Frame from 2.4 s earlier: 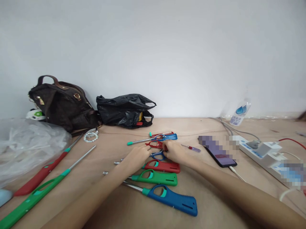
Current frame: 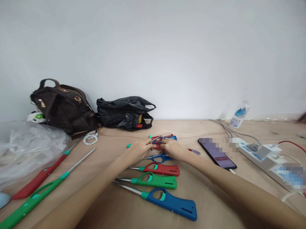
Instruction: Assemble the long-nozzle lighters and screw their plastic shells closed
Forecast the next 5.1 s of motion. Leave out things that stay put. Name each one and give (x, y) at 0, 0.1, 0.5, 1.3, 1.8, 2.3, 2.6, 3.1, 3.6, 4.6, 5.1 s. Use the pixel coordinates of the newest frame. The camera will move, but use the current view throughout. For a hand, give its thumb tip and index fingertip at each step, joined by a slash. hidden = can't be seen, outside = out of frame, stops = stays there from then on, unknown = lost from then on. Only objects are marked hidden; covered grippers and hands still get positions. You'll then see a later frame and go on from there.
left hand: (150, 149)/(153, 150) (149, 147)/(152, 150) (152, 154)/(154, 157) (157, 150)/(156, 153) (157, 155)/(158, 156) (156, 155)/(156, 156) (156, 155)/(156, 157) (156, 155)/(156, 157) (156, 155)/(159, 155) (150, 153)/(151, 154) (148, 157)/(148, 157)
right hand: (163, 149)/(160, 150) (163, 148)/(161, 148) (168, 151)/(167, 154) (167, 153)/(169, 154) (168, 154)/(168, 155) (164, 152)/(166, 153) (166, 152)/(167, 155) (164, 151)/(166, 156) (167, 156)/(168, 158) (169, 154)/(167, 157) (169, 154)/(168, 157)

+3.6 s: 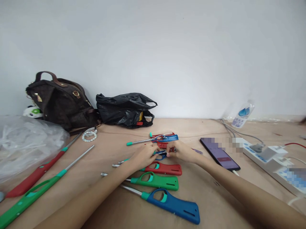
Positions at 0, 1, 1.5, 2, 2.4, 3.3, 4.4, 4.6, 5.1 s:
small teal trigger piece: hidden (148, 148) (147, 150) (152, 148) (156, 147) (155, 150) (159, 152) stops
left hand: (156, 154)/(160, 153) (151, 151)/(152, 152) (148, 156)/(148, 155) (151, 148)/(156, 148) (155, 152)/(161, 145) (151, 152)/(163, 148) (159, 155)/(158, 155) stops

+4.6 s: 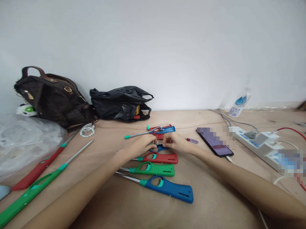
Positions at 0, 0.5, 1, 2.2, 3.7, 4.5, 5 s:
left hand: (156, 145)/(155, 148) (156, 147)/(156, 148) (154, 146)/(156, 148) (150, 143)/(157, 146) (152, 143)/(157, 144) stops

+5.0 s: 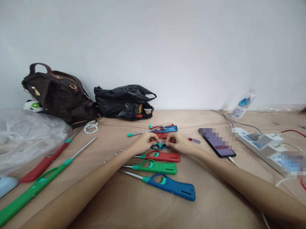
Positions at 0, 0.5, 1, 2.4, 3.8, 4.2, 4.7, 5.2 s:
left hand: (155, 143)/(159, 144) (151, 144)/(160, 145) (153, 144)/(159, 145) (154, 151)/(159, 151) (153, 152)/(159, 152) (150, 145)/(157, 145) (150, 146)/(155, 150) (148, 146)/(156, 149)
right hand: (169, 144)/(167, 145) (167, 144)/(168, 145) (168, 144)/(168, 145) (168, 147)/(167, 150) (171, 147)/(168, 150) (171, 148)/(169, 151) (170, 148)/(169, 152) (165, 151)/(159, 150)

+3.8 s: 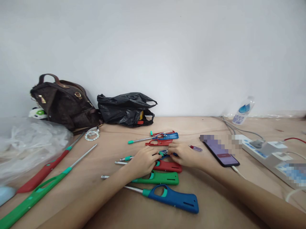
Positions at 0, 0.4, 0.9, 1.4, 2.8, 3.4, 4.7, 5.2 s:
blue plastic shell half: (170, 136) (170, 136) (170, 136) (170, 136) (170, 136) (170, 136) (165, 132) (166, 127)
left hand: (154, 160)/(161, 160) (152, 153)/(158, 153) (151, 154)/(157, 158) (150, 154)/(157, 157) (153, 154)/(158, 158) (151, 152)/(159, 153) (140, 148)/(146, 144) (142, 145)/(146, 140)
right hand: (173, 156)/(170, 159) (172, 157)/(171, 160) (172, 156)/(170, 160) (167, 159)/(161, 159) (167, 157)/(164, 157) (170, 156)/(161, 157) (173, 129)/(171, 129) (171, 130)/(173, 129)

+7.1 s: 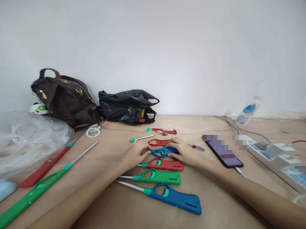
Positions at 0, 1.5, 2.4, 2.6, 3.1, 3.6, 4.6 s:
blue lighter body with metal nozzle: (164, 153) (166, 154) (162, 148) (160, 149) (164, 148) (169, 147) (165, 149)
blue plastic shell half: (164, 151) (166, 152) (162, 147) (160, 148) (163, 147) (169, 146) (165, 148)
left hand: (151, 151)/(152, 152) (150, 150)/(151, 153) (150, 148)/(156, 147) (151, 148)/(159, 148) (151, 148)/(157, 142) (150, 146)/(155, 144) (150, 149)/(142, 159)
right hand: (168, 155)/(165, 149) (173, 155)/(173, 152) (170, 153)/(167, 149) (165, 151)/(162, 148) (167, 149)/(165, 149) (174, 148)/(171, 148) (162, 150)/(160, 147)

